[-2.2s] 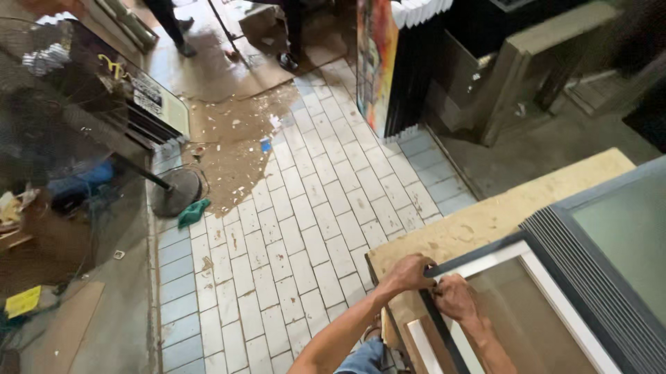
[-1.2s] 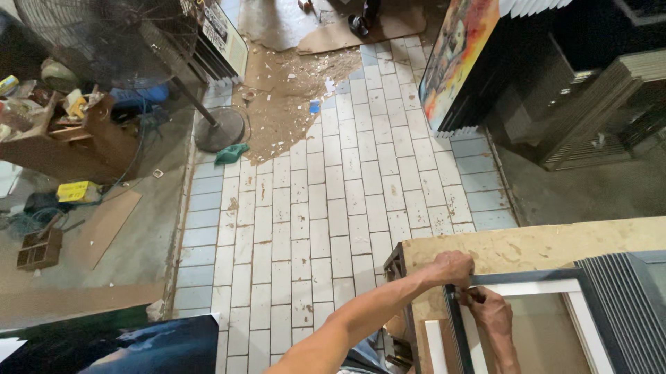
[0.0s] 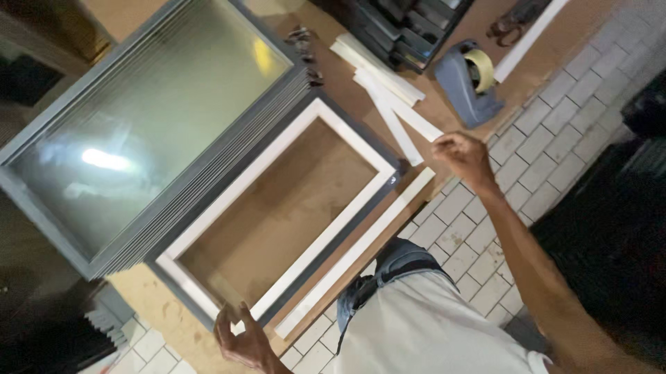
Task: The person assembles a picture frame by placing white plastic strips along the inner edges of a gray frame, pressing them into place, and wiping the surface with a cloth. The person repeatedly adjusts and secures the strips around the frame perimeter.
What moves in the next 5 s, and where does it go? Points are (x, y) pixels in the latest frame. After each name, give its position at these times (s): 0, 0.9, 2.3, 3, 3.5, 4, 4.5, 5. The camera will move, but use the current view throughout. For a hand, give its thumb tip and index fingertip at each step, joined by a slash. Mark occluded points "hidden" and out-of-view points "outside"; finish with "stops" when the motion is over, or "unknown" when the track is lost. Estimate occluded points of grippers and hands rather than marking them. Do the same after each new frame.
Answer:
left hand: (242, 307)/(228, 307) (336, 219)/(334, 214) (401, 206)/(396, 196) (378, 218)/(376, 213) (205, 299)/(180, 298) (203, 262)/(173, 242) (194, 253)/(194, 249) (189, 248)/(186, 234)
right hand: (436, 153)/(438, 145) (489, 112)/(486, 104) (487, 157)/(483, 154) (399, 197)/(385, 195) (268, 272)/(252, 248) (231, 278)/(201, 254) (241, 278)/(213, 253) (242, 278)/(212, 254)

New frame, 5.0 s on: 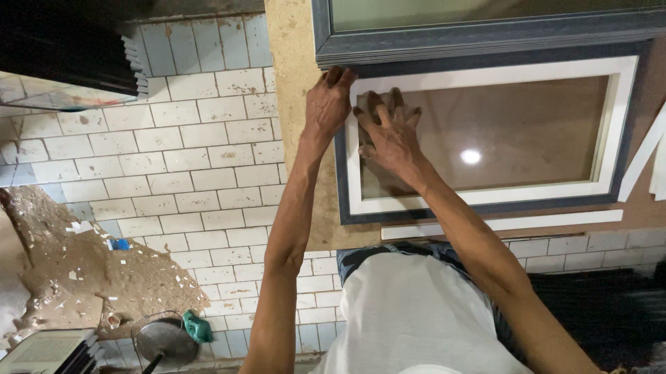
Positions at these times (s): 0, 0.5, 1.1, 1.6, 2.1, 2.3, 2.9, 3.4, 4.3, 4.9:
gray picture frame with white lining: (484, 135) (484, 135) (484, 135) (484, 135) (484, 135) (484, 135) (475, 135) (457, 128) (472, 137) (467, 133)
gray picture frame with glass pane: (484, 12) (484, 12) (484, 12) (484, 12) (484, 12) (484, 12) (484, 12) (484, 12) (484, 12) outside
left hand: (342, 88)/(354, 72) (351, 85)/(351, 72) (351, 94)/(357, 75) (345, 95)/(357, 77) (347, 92)/(352, 67) (341, 92)/(330, 65) (325, 153)/(315, 149) (307, 149)/(296, 148) (331, 92)/(319, 76) outside
right hand: (359, 155)/(354, 111) (358, 152)/(352, 112) (359, 149)/(352, 107) (360, 149)/(356, 109) (361, 145)/(353, 110) (357, 144)/(349, 111) (568, 167)/(599, 159) (559, 169)/(564, 170) (578, 84)/(594, 56) outside

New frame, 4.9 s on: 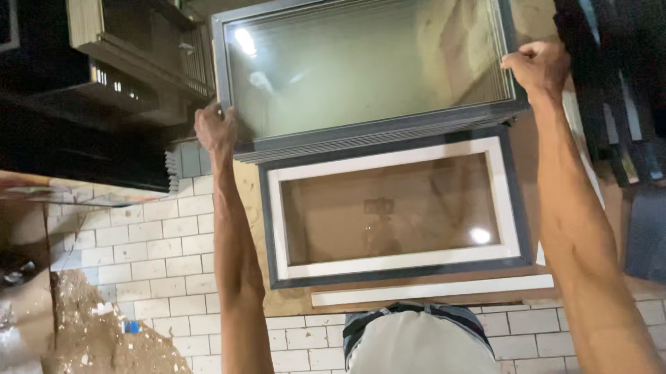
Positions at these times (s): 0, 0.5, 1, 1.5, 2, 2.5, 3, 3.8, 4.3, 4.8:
gray picture frame with glass pane: (366, 68) (375, 162) (383, 204) (387, 205) (388, 204) (398, 210) stops
plaid cloth: hidden hidden hidden hidden hidden (536, 76) (503, 205) (306, 208) (409, 239) (371, 245)
left hand: (232, 98)/(220, 94) (231, 237)/(222, 234) (268, 245)/(260, 244) (297, 292)/(267, 263) (292, 287)/(268, 263) (278, 252)/(266, 246) (279, 222)/(269, 218) (267, 232)/(277, 217) (278, 236)/(265, 226) (275, 242)/(263, 234)
right hand: (498, 54)/(511, 49) (555, 186)/(564, 177) (510, 210)/(524, 203) (512, 267)/(533, 226) (532, 227)/(542, 183) (508, 89)/(511, 76) (463, 222)/(482, 203) (279, 250)/(271, 209) (388, 284)/(389, 261) (354, 290)/(367, 249)

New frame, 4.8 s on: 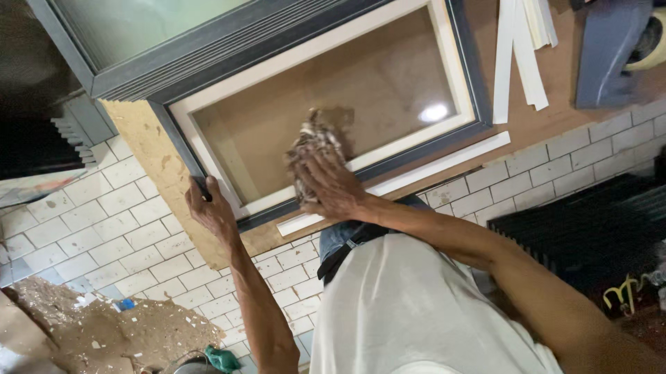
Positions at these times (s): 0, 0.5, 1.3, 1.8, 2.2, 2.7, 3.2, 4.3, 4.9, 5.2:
plaid cloth: (315, 154) (420, 31) (354, 134) hidden hidden hidden outside stops
long white plastic strip: hidden hidden hidden hidden (390, 189) (409, 194) (367, 125) (336, 165) (314, 114) (297, 91)
long white plastic strip: hidden hidden hidden hidden (389, 191) (409, 197) (368, 127) (343, 168) (388, 153) (381, 160)
left hand: (211, 181)/(194, 177) (210, 182)/(195, 175) (191, 186)/(186, 176) (356, 218)/(355, 206) (337, 216)/(337, 201) (334, 233)/(331, 228) (243, 184)/(229, 167) (414, 138)/(412, 113) (401, 83)/(393, 58) (378, 88)/(367, 62)
right hand: (309, 204)/(312, 159) (401, 86)/(401, 28) (367, 140)/(354, 135) unknown

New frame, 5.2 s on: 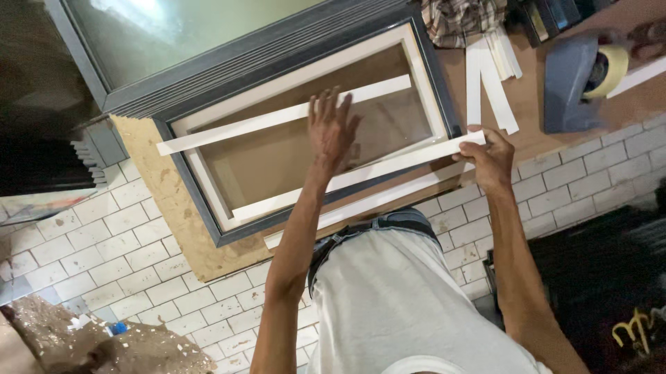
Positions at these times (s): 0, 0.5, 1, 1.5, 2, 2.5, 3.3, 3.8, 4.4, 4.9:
long white plastic strip: (285, 114) (293, 96) (292, 81) stops
long white plastic strip: (359, 177) (333, 184) (330, 185) (337, 184) stops
short white plastic strip: (473, 88) (473, 88) (473, 88) (473, 88) (482, 93) (503, 112) (426, 95) (426, 92) (428, 81) (428, 81)
short white plastic strip: hidden hidden hidden hidden hidden (477, 99) (477, 99) (477, 99) (482, 107) (424, 119)
left hand: (359, 115)/(348, 92) (339, 111)/(320, 85) (331, 100)/(321, 72) (322, 101)/(309, 74) (377, 137)/(372, 120) (464, 167)/(457, 156) (417, 68)/(388, 35) (423, 105)/(406, 62) (425, 133)/(419, 113) (424, 155)/(420, 145)
right hand: (463, 144)/(468, 131) (433, 148)/(446, 134) (423, 163)/(433, 145) (473, 148)/(486, 138) (465, 139)/(477, 138) (482, 185)/(489, 183) (437, 146)/(436, 143) (473, 140)/(479, 137) (473, 145)/(479, 147) (428, 177)/(433, 172)

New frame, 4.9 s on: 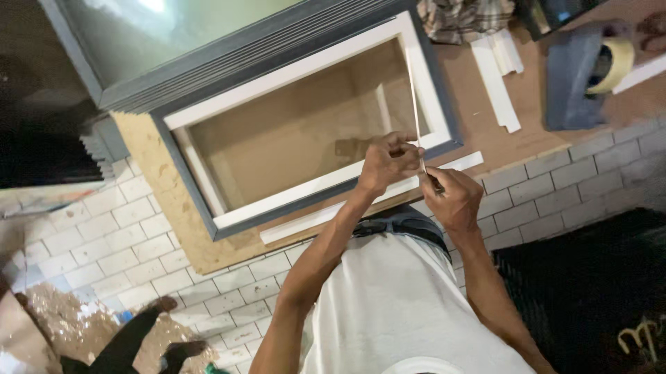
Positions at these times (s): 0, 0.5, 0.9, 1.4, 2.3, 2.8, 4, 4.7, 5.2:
short white plastic strip: (416, 114) (228, 159) (198, 161) (198, 160) (204, 173) stops
left hand: (420, 151)/(416, 141) (251, 170)/(225, 153) (222, 179)/(206, 162) (223, 173)/(205, 150) (372, 159)/(370, 141) (400, 152)/(402, 139) (460, 131)/(458, 112) (428, 126)/(429, 124) (421, 154)/(437, 135)
right hand: (423, 174)/(428, 169) (309, 189)/(309, 181) (267, 168)/(267, 158) (311, 171)/(311, 163) (617, 116)/(610, 113) (583, 121)/(582, 119) (517, 129)/(483, 118) (443, 139)/(439, 128) (471, 158)/(468, 153)

